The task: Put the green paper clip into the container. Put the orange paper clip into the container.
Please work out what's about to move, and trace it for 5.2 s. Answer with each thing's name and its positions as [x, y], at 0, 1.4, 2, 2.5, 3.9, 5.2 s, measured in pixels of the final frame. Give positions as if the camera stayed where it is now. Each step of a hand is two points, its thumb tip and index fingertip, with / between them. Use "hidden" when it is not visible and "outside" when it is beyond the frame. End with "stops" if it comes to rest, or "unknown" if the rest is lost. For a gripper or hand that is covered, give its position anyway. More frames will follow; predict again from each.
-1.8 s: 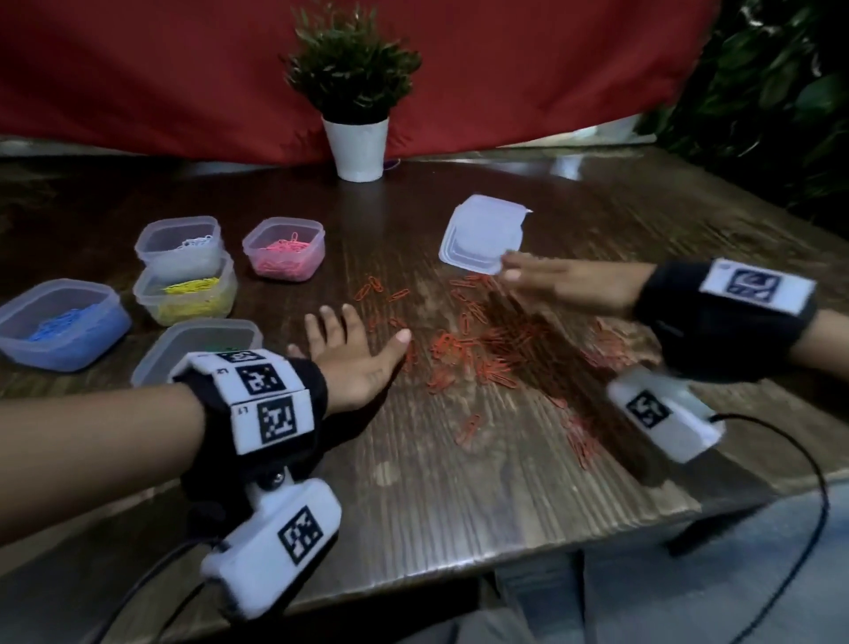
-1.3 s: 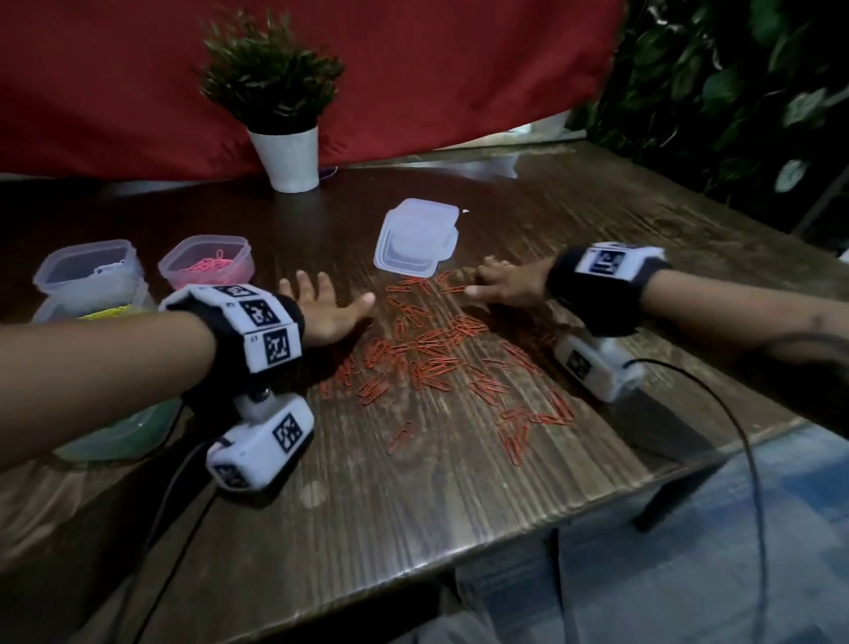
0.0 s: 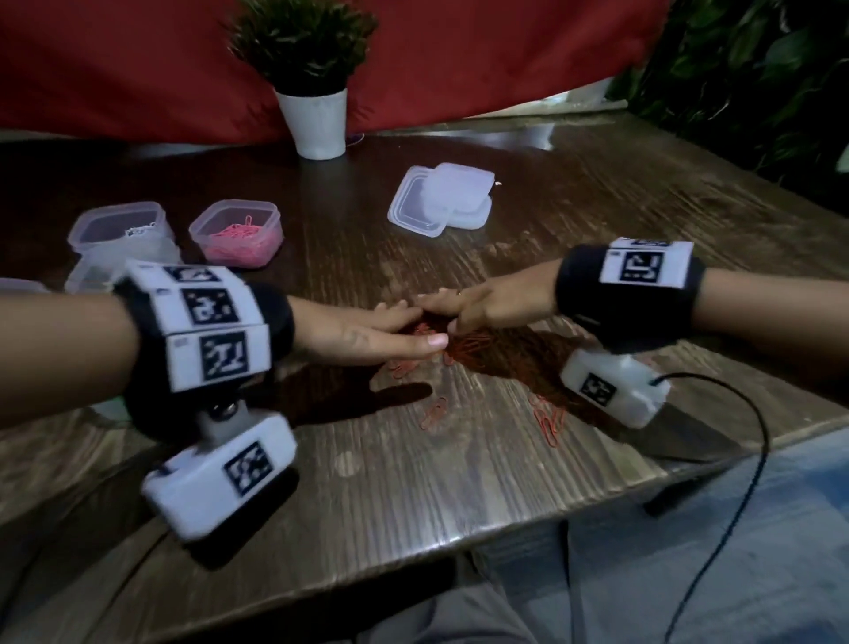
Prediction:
orange paper clips: [444, 343] [433, 344] [412, 443] [412, 443] [444, 355] [420, 329]
container of green paper clips: [109, 410] [109, 410] [21, 394] [152, 272] [208, 260] [208, 260]
clear container for orange clips: hidden hidden outside outside [159, 337] [159, 337]
left hand: [468, 330]/[434, 301] [433, 460]/[409, 321] [70, 538]/[4, 527] outside [408, 508]/[372, 336] [420, 351]/[418, 325]
right hand: [451, 329]/[418, 299] [445, 348]/[461, 321] [148, 397]/[161, 371] [212, 275]/[221, 258] [407, 304]/[408, 287] [418, 350]/[425, 333]

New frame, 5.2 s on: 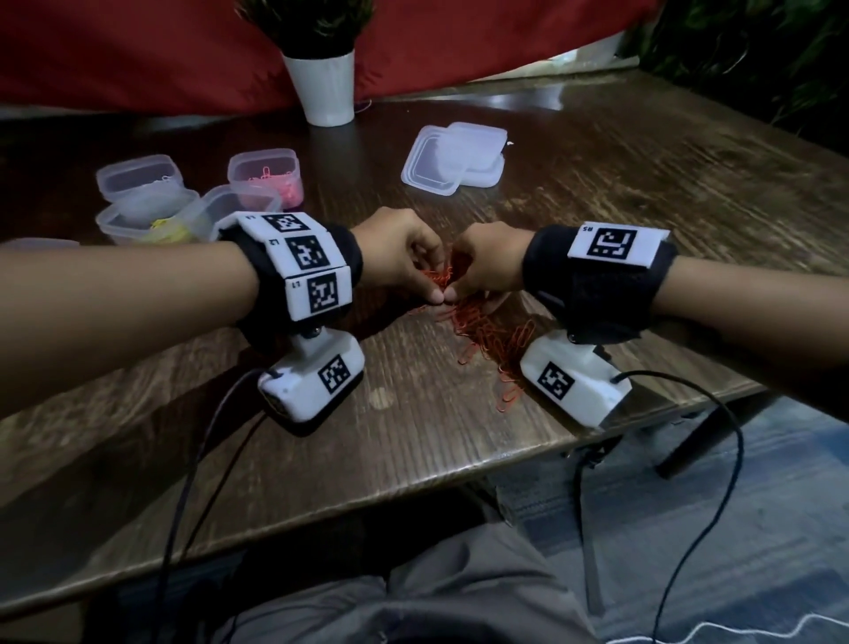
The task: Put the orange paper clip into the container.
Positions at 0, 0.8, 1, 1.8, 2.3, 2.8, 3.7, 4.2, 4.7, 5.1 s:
orange paper clips: [442, 279] [280, 172] [213, 204] [463, 315] [463, 315] [466, 331] [447, 312] [434, 286] [383, 229] [220, 229]
left hand: [443, 300]/[440, 275] [285, 207]/[285, 192] [224, 237]/[217, 219] [255, 236]/[263, 215] [397, 346]/[381, 300] [441, 370]/[424, 283] [449, 336]/[446, 293] [431, 300]/[429, 277] [379, 247]/[376, 229] [221, 251]/[222, 240]
right hand: [441, 298]/[447, 283] [291, 205]/[300, 194] [236, 230]/[251, 232] [369, 182]/[361, 185] [443, 243]/[453, 255] [590, 421]/[490, 292] [448, 331]/[432, 292] [430, 306]/[441, 298] [384, 252]/[402, 248] [237, 242]/[252, 240]

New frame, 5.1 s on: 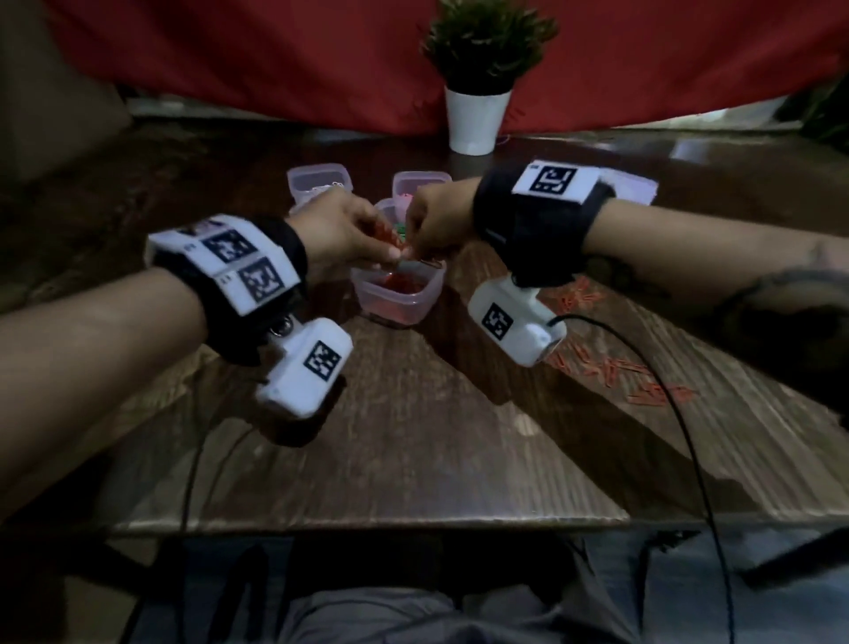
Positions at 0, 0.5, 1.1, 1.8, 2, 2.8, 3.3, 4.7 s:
orange paper clips: [395, 239] [591, 364] [571, 360] [616, 375] [621, 382] [616, 362] [551, 277] [622, 384]
left hand: [395, 258]/[397, 249] [433, 256]/[423, 247] [546, 388]/[534, 344] [609, 406]/[592, 354] [604, 402]/[601, 364] [592, 375]/[590, 355] [446, 249]/[429, 240] [545, 409]/[542, 387]
right hand: [407, 252]/[416, 252] [555, 244]/[537, 254] [569, 291]/[582, 304] [644, 399]/[603, 342] [624, 386]/[605, 352] [597, 371]/[597, 356] [533, 289]/[551, 292] [603, 400]/[574, 359]

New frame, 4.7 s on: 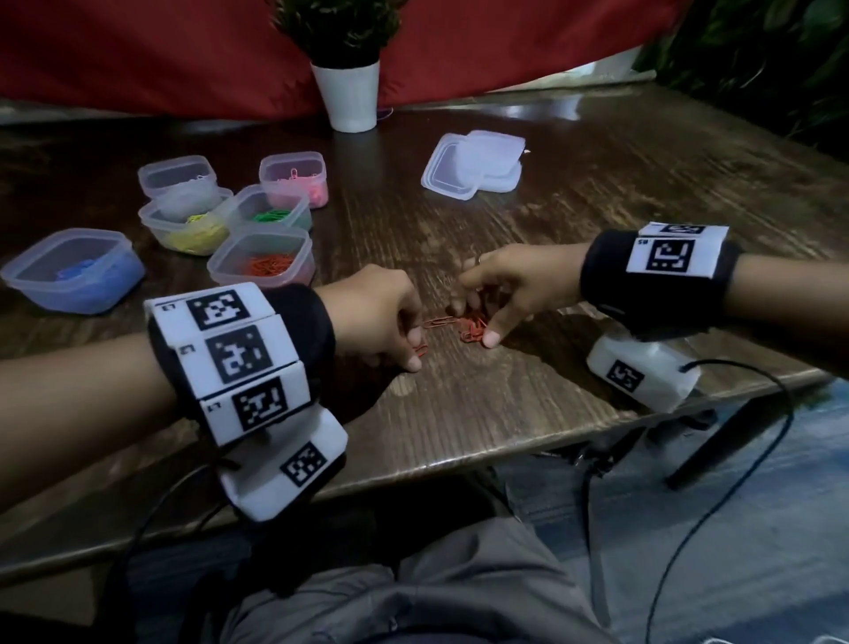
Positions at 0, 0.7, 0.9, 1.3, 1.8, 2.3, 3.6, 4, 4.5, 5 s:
orange paper clips: [467, 328] [464, 327] [436, 299] [263, 275] [263, 275] [263, 275] [263, 275] [263, 275] [263, 275] [291, 298]
clear container for orange clips: [263, 262] [263, 262] [263, 262] [263, 262] [263, 262] [263, 262] [263, 262] [263, 262] [263, 262] [277, 293]
left hand: [424, 367]/[415, 346] [391, 364]/[397, 335] [391, 351]/[396, 344] [370, 341]/[371, 333] [255, 248]/[248, 247] [315, 279]/[288, 242] [436, 311]/[442, 299] [267, 263]/[272, 251] [127, 271]/[131, 254] [237, 316]/[235, 233]
right hand: [478, 348]/[452, 316] [473, 333]/[475, 320] [456, 284]/[441, 291] [270, 224]/[270, 225] [280, 218]/[279, 209] [487, 320]/[460, 300] [509, 325]/[490, 326] [476, 306]/[472, 307] [269, 274]/[262, 249] [305, 309]/[313, 302]

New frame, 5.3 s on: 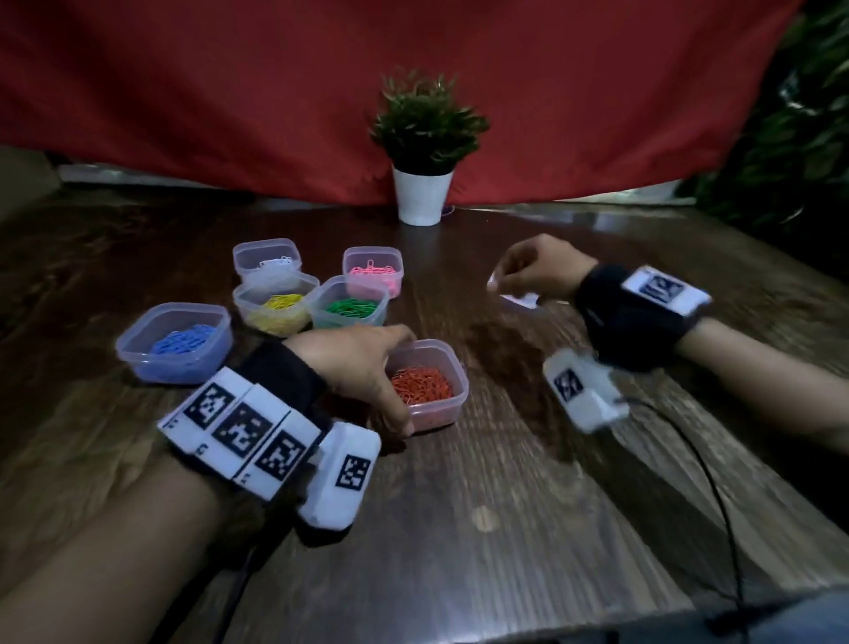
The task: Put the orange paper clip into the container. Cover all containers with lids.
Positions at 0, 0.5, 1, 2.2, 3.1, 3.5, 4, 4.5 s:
orange paper clips: [421, 386] [392, 360] [415, 377] hidden hidden hidden hidden hidden
clear container for orange clips: [423, 385] [393, 358] [416, 379] [400, 378] [454, 288] [457, 287] stops
container of pink paper clips: [373, 271] [373, 271] [373, 271] [373, 271] [373, 271] [366, 267] [417, 288] [422, 383]
clear plastic lid: [515, 292] [511, 273] [418, 339] [399, 364] [451, 270] [456, 271] stops
left hand: [414, 435]/[421, 355] [386, 410]/[395, 330] [406, 418]/[407, 341] [394, 350]/[406, 322] [374, 330]/[367, 320] [356, 334]/[348, 317] [380, 350]/[349, 284] [436, 427]/[418, 337]
right hand: [485, 290]/[496, 290] [525, 265]/[529, 245] [419, 351]/[392, 331] [382, 407]/[382, 325] [436, 311]/[437, 240] [381, 277]/[388, 260] [448, 295]/[430, 296] [441, 369]/[436, 352]

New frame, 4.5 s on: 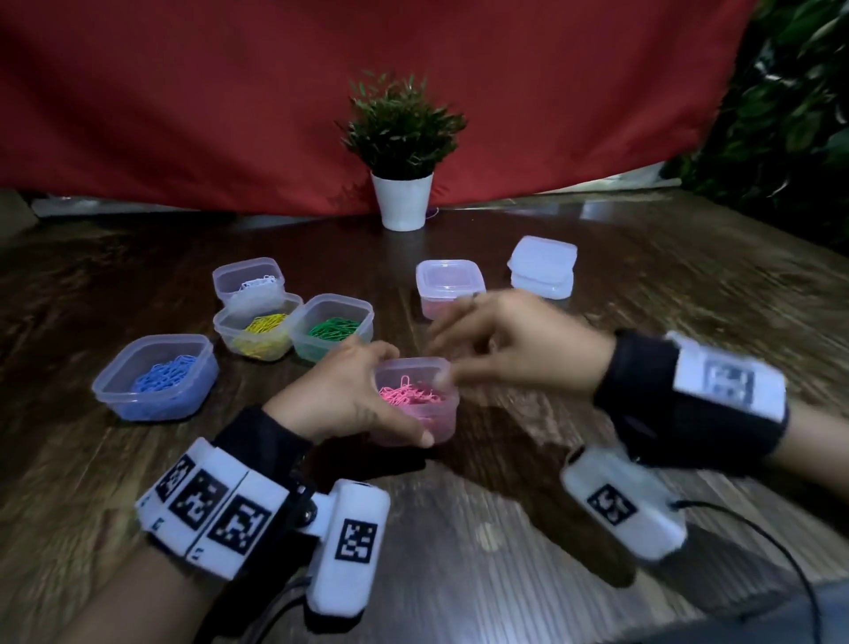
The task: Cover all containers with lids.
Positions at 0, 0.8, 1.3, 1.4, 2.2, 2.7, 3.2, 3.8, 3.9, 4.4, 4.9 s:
container of green paper clips: [330, 328] [330, 328] [330, 328] [330, 328] [330, 328] [330, 328] [330, 328] [330, 328] [330, 328] [339, 329] [367, 360]
container of pink paper clips: [414, 400] [420, 401] [428, 400] [431, 403] [438, 415] [432, 423] [427, 426] [408, 426] [412, 428] [374, 262] [380, 297]
clear plastic lid: [543, 259] [528, 259] [526, 293] [525, 308] [528, 304] [429, 353] [426, 397] [409, 407] [413, 408] [371, 243] [382, 281]
stack of clear lids: [541, 281] [542, 280] [539, 309] [539, 327] [519, 360] stops
left hand: [432, 444]/[408, 350] [434, 460]/[422, 365] [444, 459]/[428, 366] [447, 464]/[428, 372] [445, 477]/[438, 377] [434, 477]/[422, 380] [413, 400]/[422, 387] [404, 397]/[413, 363] [405, 397]/[417, 368] [339, 369]/[342, 330] [365, 363]/[379, 353]
right hand: [431, 384]/[425, 367] [518, 295]/[540, 245] [524, 336]/[521, 275] [528, 352]/[522, 293] [523, 357]/[527, 283] [443, 357]/[428, 324] [421, 429]/[402, 343] [399, 457]/[399, 357] [409, 467]/[398, 355] [373, 281]/[361, 212] [433, 283]/[421, 244]

